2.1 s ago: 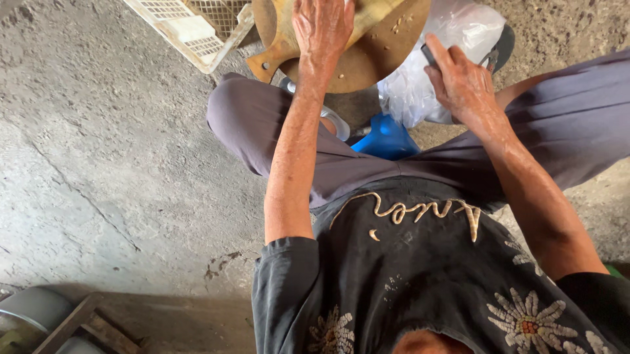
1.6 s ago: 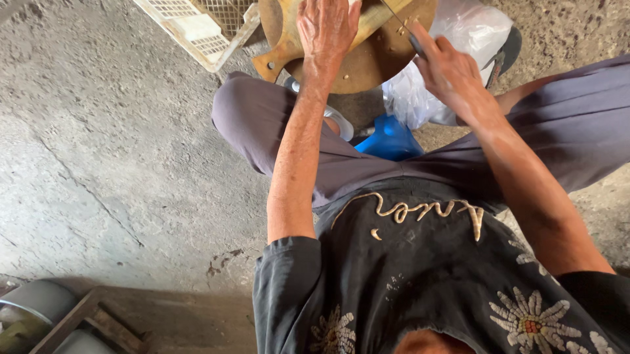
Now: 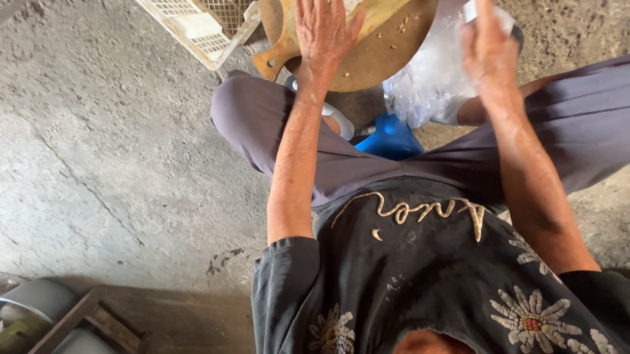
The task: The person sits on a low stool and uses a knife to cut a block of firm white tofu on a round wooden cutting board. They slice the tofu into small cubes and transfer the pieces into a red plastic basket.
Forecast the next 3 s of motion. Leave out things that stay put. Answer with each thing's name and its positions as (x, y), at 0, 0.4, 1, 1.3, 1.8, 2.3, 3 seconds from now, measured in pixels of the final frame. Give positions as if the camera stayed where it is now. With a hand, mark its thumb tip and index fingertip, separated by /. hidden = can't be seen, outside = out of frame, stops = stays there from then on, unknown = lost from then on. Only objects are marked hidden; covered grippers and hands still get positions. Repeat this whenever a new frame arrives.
kitchen knife with dark handle: (470, 12) (418, 48) (414, 36) (419, 47) (407, 23) (393, 23) (393, 23)
right hand: (458, 37)/outside (422, 70)/(425, 38) (418, 61)/(418, 25) (425, 73)/(426, 39) (425, 65)/(426, 30) (404, 51)/(403, 19) (412, 64)/(409, 30)

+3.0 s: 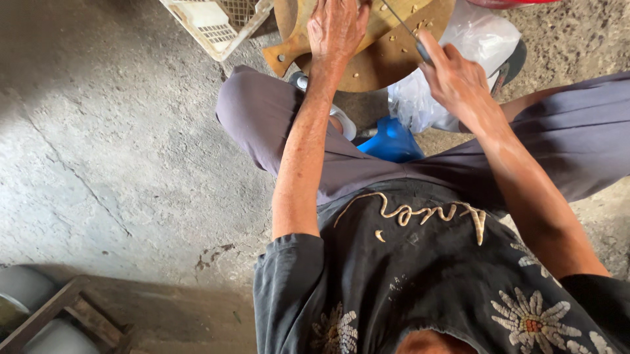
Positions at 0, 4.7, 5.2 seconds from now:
kitchen knife with dark handle: (406, 28) (403, 19) (424, 31)
right hand: (421, 68)/(421, 35) (413, 51)/(415, 16) (441, 71)/(447, 36)

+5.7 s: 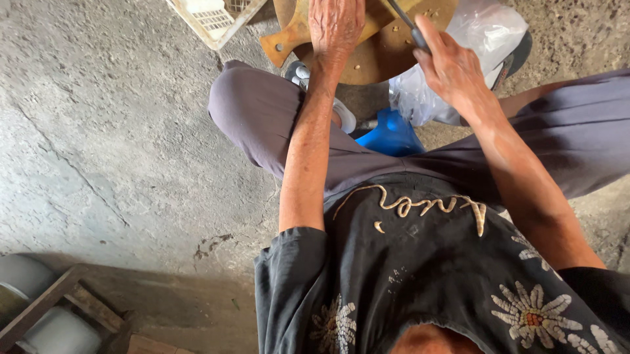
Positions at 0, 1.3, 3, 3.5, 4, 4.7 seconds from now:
kitchen knife with dark handle: (405, 19) (427, 35) (408, 42) (399, 26) outside outside
right hand: (418, 56)/(421, 17) (443, 78)/(450, 42) (423, 82)/(427, 49) (418, 65)/(425, 30) (469, 40)/(493, 0) (447, 59)/(465, 20)

